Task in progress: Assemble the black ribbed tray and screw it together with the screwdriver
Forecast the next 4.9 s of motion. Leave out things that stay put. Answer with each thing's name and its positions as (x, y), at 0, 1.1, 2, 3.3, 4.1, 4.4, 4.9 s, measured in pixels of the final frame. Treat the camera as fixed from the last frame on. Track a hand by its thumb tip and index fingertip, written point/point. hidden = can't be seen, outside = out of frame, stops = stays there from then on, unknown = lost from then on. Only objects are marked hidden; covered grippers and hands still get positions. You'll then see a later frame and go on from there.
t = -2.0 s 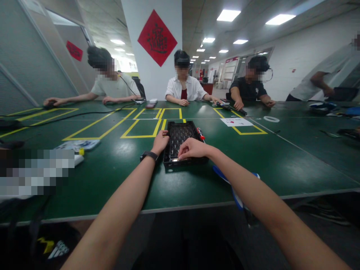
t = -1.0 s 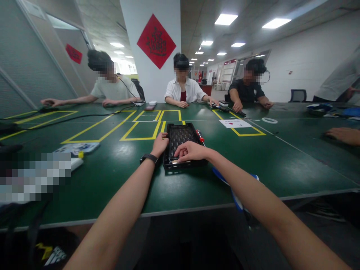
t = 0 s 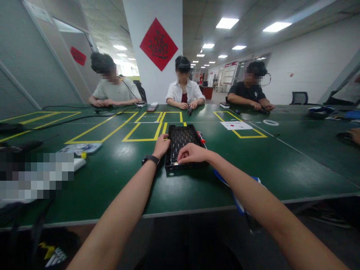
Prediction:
left hand: (168, 142)/(169, 136) (170, 145)/(174, 135) (168, 145)/(172, 138) (169, 141)/(173, 142) stops

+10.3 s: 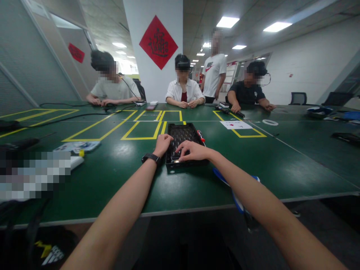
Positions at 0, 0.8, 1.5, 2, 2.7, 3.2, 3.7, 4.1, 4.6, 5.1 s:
right hand: (180, 161)/(182, 161) (180, 161)/(181, 161) (180, 160)/(182, 161) (181, 161)/(182, 162) (180, 161)/(181, 162) (180, 161)/(182, 161) (181, 161)/(182, 162) (180, 150)/(181, 152) (202, 139)/(201, 138) (206, 138)/(210, 138)

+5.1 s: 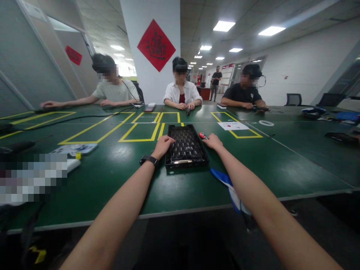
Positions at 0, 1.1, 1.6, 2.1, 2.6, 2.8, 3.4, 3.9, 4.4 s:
red and black screwdriver: (204, 137) (210, 129) (200, 131) (198, 132) (201, 131) (204, 130) (201, 132) stops
left hand: (171, 141)/(174, 143) (172, 141)/(175, 142) (171, 141)/(175, 143) (171, 141)/(175, 143) (170, 141)/(174, 143) (168, 144)/(173, 144) (169, 144)/(174, 145) (173, 143)/(177, 150) (173, 141)/(177, 152)
right hand: (203, 139)/(207, 139) (197, 129)/(202, 135) (189, 135)/(195, 141) (188, 135)/(194, 141) (191, 134)/(197, 140) (193, 132)/(199, 139) (186, 132)/(193, 141) stops

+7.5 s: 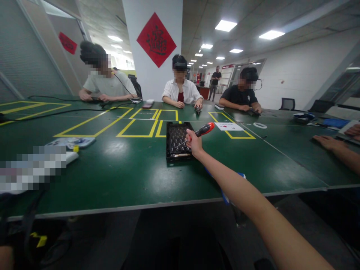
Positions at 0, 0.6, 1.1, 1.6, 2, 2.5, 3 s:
red and black screwdriver: (200, 133) (197, 132) (195, 133) (195, 131) (190, 124) (192, 128) (190, 124)
right hand: (187, 130)/(191, 140) (186, 130)/(188, 139) (184, 130)/(183, 135) (185, 128)/(185, 139) (184, 129)/(181, 133) (187, 128)/(185, 135) (186, 129)/(184, 129)

